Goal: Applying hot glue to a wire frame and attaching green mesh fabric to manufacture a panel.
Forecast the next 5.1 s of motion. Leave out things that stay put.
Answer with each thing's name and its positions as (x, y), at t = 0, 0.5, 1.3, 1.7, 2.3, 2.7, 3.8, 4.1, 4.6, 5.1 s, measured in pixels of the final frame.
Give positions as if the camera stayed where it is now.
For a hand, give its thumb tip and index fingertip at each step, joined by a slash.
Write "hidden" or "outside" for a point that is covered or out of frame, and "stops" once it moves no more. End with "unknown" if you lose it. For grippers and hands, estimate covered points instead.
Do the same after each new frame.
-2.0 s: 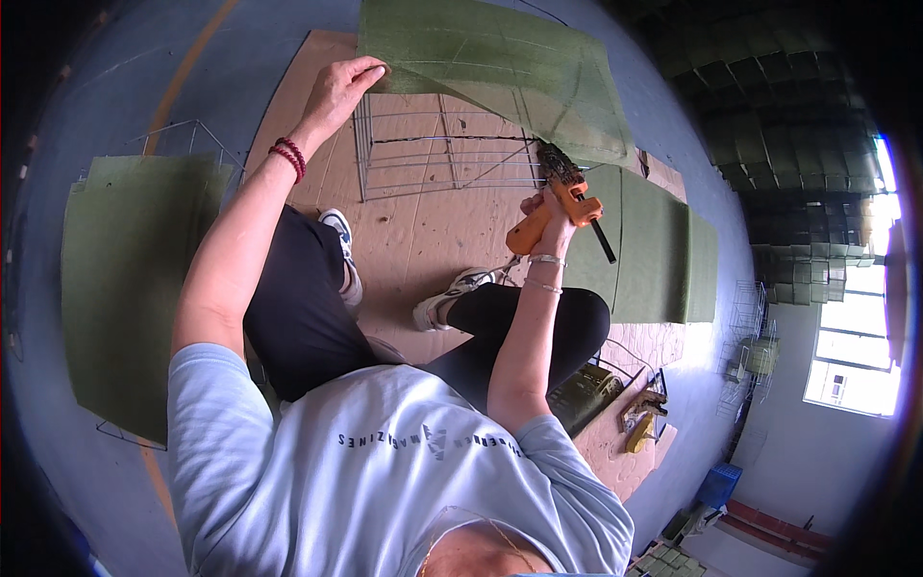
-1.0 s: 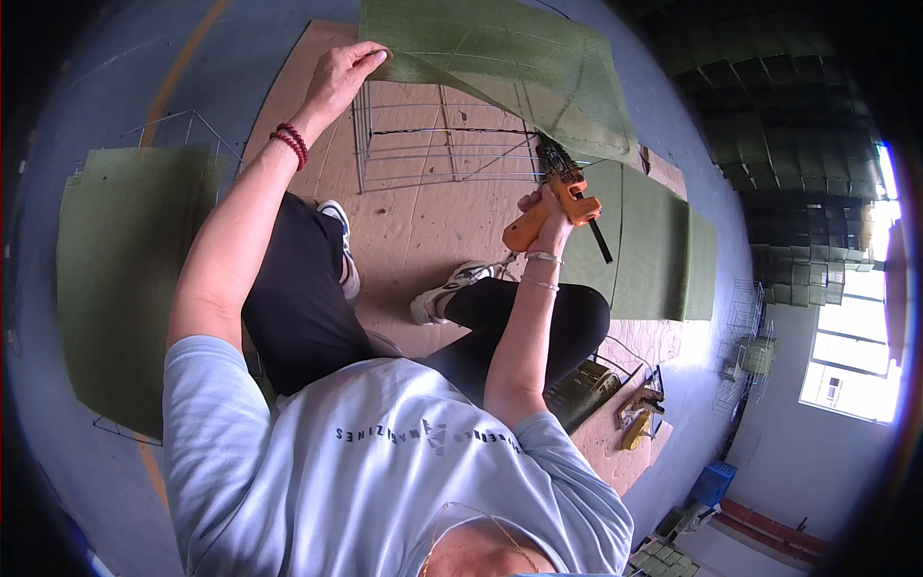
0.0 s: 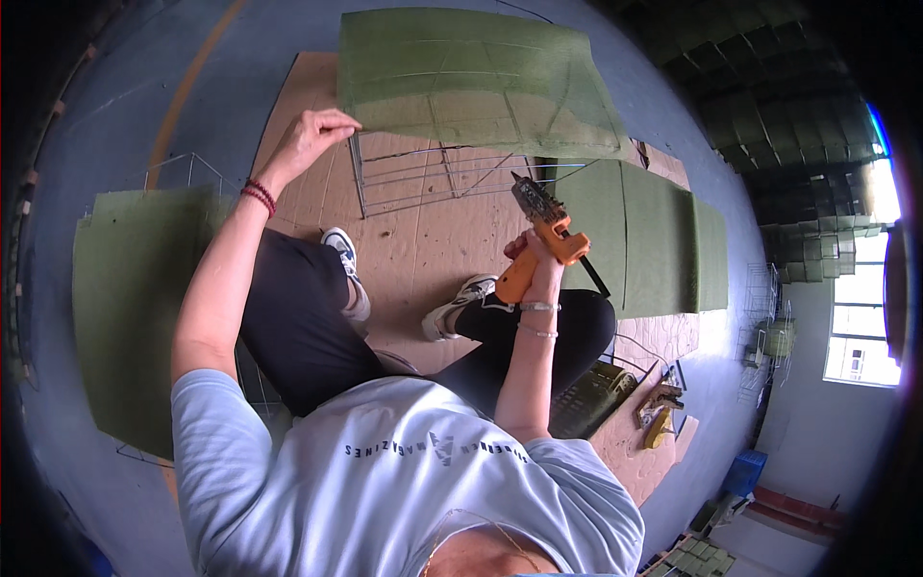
orange hot glue gun: (548, 234) (553, 229) (525, 230) (513, 230) (509, 229) (489, 230) (520, 198) (513, 201) (445, 211) (404, 219)
left hand: (351, 128)/(354, 129) (343, 166)/(349, 162) (342, 172)/(346, 171) (342, 174)/(346, 172) (340, 178)/(345, 177) (343, 177)/(347, 178) (341, 179)/(345, 179) (342, 178)/(346, 179) (343, 181)/(343, 179) (350, 166)/(337, 173)
right hand: (531, 233)/(531, 231) (554, 236)/(532, 224) (530, 239)/(516, 222) (514, 241)/(496, 234) (510, 244)/(492, 237) (494, 239)/(474, 235) (531, 207)/(513, 196) (522, 208)/(507, 200) (453, 215)/(436, 211) (411, 222)/(395, 226)

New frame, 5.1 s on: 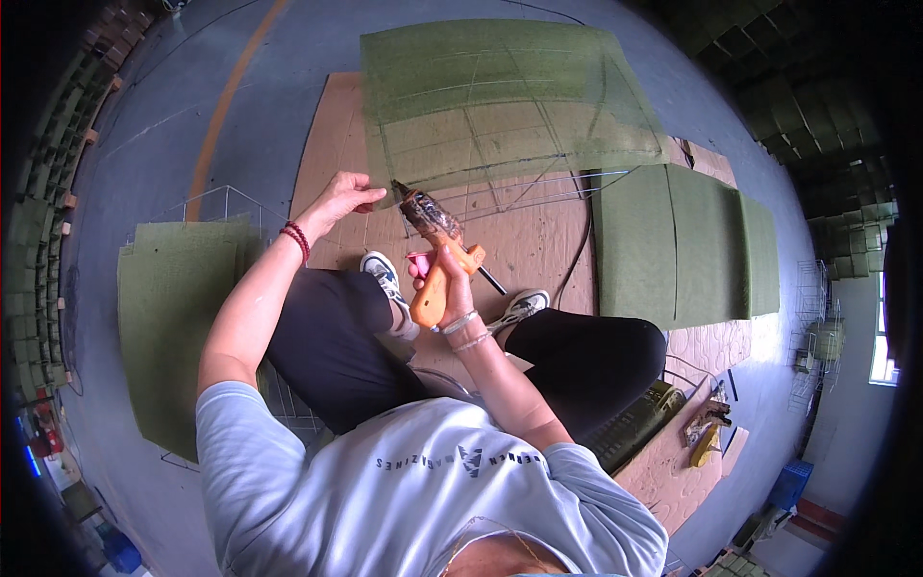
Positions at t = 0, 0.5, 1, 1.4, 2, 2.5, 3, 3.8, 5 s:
orange hot glue gun: (441, 242) (493, 231) (568, 214) (495, 230) (465, 233) (565, 212) (481, 236) (589, 205) (481, 247)
right hand: (448, 246)/(433, 249) (501, 236)/(482, 230) (577, 222)/(560, 211) (501, 237)/(484, 234) (477, 240)/(459, 239) (576, 219)/(561, 210) (486, 239)/(470, 238) (591, 213)/(582, 205) (481, 257)/(466, 257)

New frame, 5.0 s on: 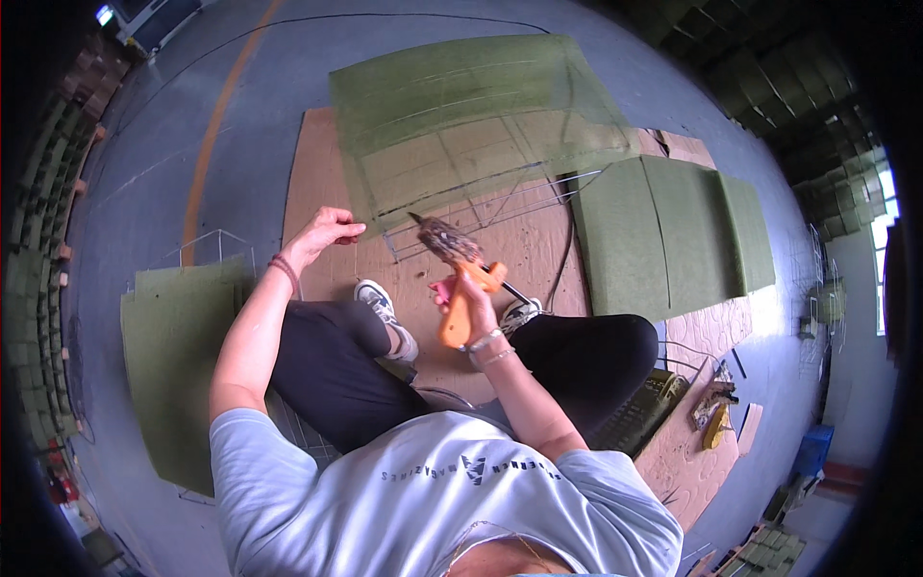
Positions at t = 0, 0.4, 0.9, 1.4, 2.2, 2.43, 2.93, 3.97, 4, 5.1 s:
orange hot glue gun: (461, 264) (512, 228) (570, 206) (527, 223) (545, 214) (747, 212) (703, 425) (693, 430) stops
left hand: (362, 228)/(354, 235) (359, 229)/(351, 236) (358, 228)/(349, 236) (357, 229)/(346, 235) (357, 227)/(347, 235) (350, 226)/(337, 230) (345, 223)/(335, 226) (357, 226)/(353, 232) (358, 225)/(355, 232) (358, 174)/(359, 173)
right hand: (464, 274)/(449, 275) (515, 233)/(500, 229) (576, 208)/(567, 201) (536, 226)/(524, 219) (556, 222)/(533, 214) (750, 213)/(732, 189) (711, 434)/(704, 423) (701, 300)/(689, 299) (691, 280)/(679, 281) (520, 211)/(525, 197)

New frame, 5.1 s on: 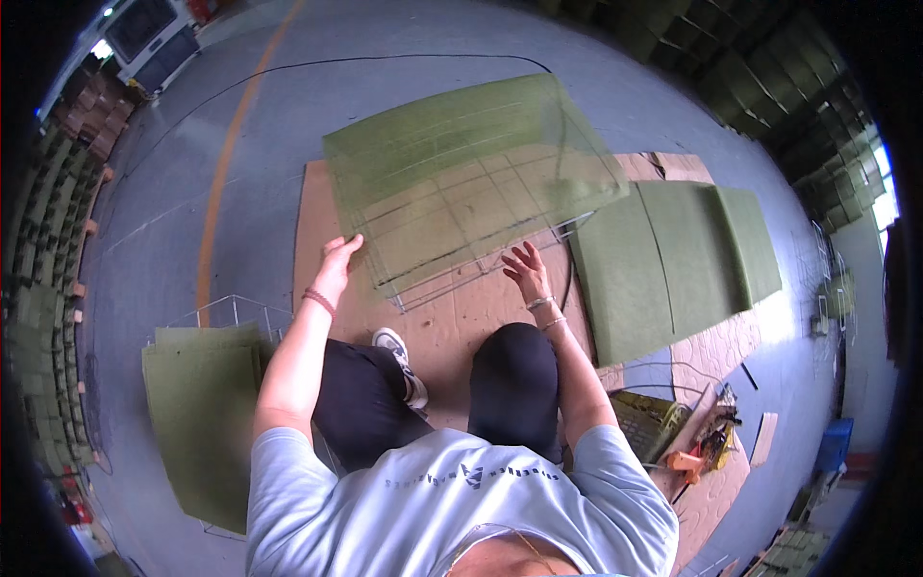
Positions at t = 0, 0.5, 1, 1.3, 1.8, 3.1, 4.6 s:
wire frame covered in green mesh: (469, 185) (488, 205) (486, 204) (484, 200) (477, 188) (473, 188) (492, 171)
left hand: (362, 236)/(363, 234) (389, 268)/(388, 265) (341, 174)/(341, 185) (330, 187)/(333, 190) (316, 236)/(323, 234) (319, 228)/(324, 234) (375, 182)/(353, 174)
right hand: (519, 260)/(524, 245) (555, 251)/(559, 236) (538, 269)/(538, 263) (540, 248)/(535, 244) (588, 258)/(571, 261) (560, 300)/(555, 301) (531, 232)/(565, 203)

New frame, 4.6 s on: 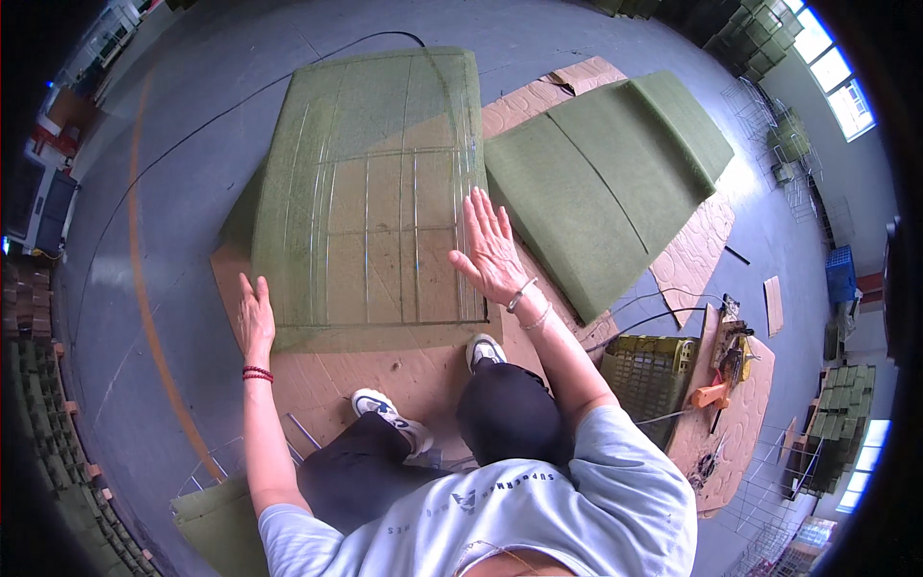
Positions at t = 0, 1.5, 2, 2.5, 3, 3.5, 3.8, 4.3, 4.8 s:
wire frame covered in green mesh: (372, 202) (371, 200) (373, 204) (372, 216) (376, 215) (411, 206) (431, 208) (419, 196) (409, 213)
left hand: (260, 278)/(239, 275) (263, 283)/(238, 275) (268, 282)/(243, 275) (262, 280)/(235, 276) (259, 278)/(254, 287) (313, 308)/(313, 325) (360, 310)/(363, 321) (269, 124)/(250, 123) (240, 156)/(241, 161)

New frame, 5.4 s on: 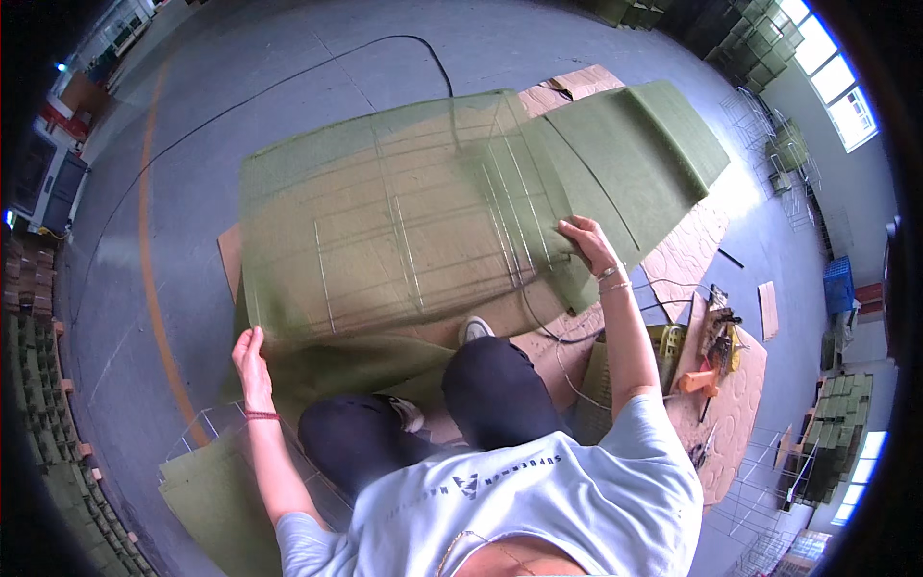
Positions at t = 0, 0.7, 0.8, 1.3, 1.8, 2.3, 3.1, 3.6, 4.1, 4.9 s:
wire frame covered in green mesh: (404, 231) (383, 251) (390, 245) (399, 254) (360, 252) (364, 244) (366, 203) (365, 192) (366, 209) (373, 233)
left hand: (256, 329)/(258, 332) (261, 332)/(259, 323) (260, 336)/(261, 327) (229, 310)/(231, 305) (186, 235)/(183, 233) (217, 258)/(204, 256) (223, 233)/(219, 232) (233, 244)/(232, 242) (224, 244)/(223, 243) (244, 300)/(239, 298)
right hand: (560, 223)/(556, 232) (570, 252)/(569, 252) (566, 255)/(566, 253) (563, 223)/(562, 226) (536, 118)/(537, 125) (542, 123)/(544, 122) (528, 174)/(529, 173) (523, 164)/(528, 169) (523, 159)/(532, 163) (532, 213)/(544, 220)

